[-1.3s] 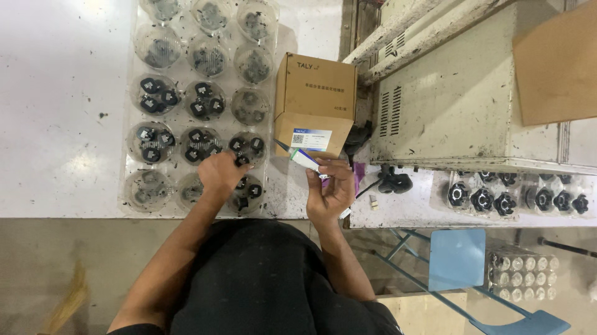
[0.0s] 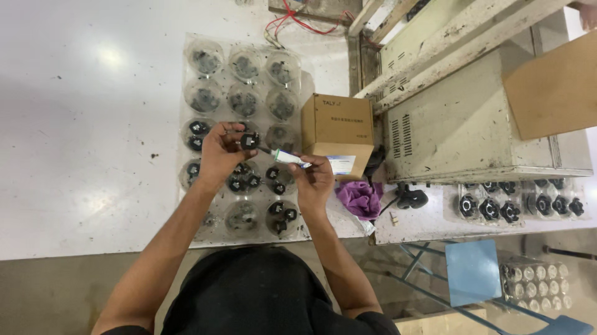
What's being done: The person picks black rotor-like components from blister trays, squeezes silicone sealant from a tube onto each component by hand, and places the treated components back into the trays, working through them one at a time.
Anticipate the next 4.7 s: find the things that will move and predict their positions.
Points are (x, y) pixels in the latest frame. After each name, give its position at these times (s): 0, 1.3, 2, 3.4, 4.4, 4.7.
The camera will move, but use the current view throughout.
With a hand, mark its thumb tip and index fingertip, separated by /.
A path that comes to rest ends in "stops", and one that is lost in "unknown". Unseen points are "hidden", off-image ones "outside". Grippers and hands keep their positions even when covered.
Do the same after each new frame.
silicone sealant tube: (288, 158) (261, 191) (264, 197) (267, 194) (364, 218) (364, 216)
black rotor component: (250, 141) (215, 165) (219, 170) (226, 179) hidden hidden
left hand: (251, 153)/(242, 133) (225, 180)/(218, 160) (231, 185)/(229, 159) (224, 184)/(240, 175) (292, 190)/(285, 179) (279, 198)/(278, 193)
right hand: (293, 167)/(305, 160) (266, 199)/(278, 202) (267, 204)/(281, 208) (270, 200)/(282, 202) (365, 227)/(382, 232) (365, 224)/(380, 228)

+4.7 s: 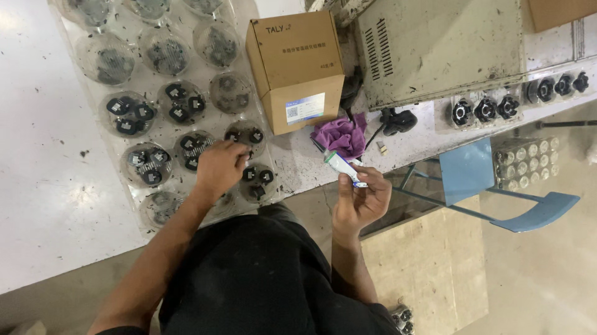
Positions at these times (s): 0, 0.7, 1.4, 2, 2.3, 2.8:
silicone sealant tube: (342, 167) (322, 183) (259, 158) (213, 154) (204, 167) (206, 171)
black rotor component: (257, 191) (227, 162) (180, 115) (140, 134) (134, 148) (137, 156)
left hand: (249, 158)/(247, 152) (266, 182)/(270, 174) (201, 126)/(177, 107) (156, 143)/(136, 117) (146, 156)/(125, 137) (146, 167)/(128, 144)
right hand: (344, 176)/(361, 178) (322, 193)/(340, 196) (264, 169)/(281, 167) (220, 165)/(235, 161) (213, 175)/(227, 177) (213, 177)/(227, 182)

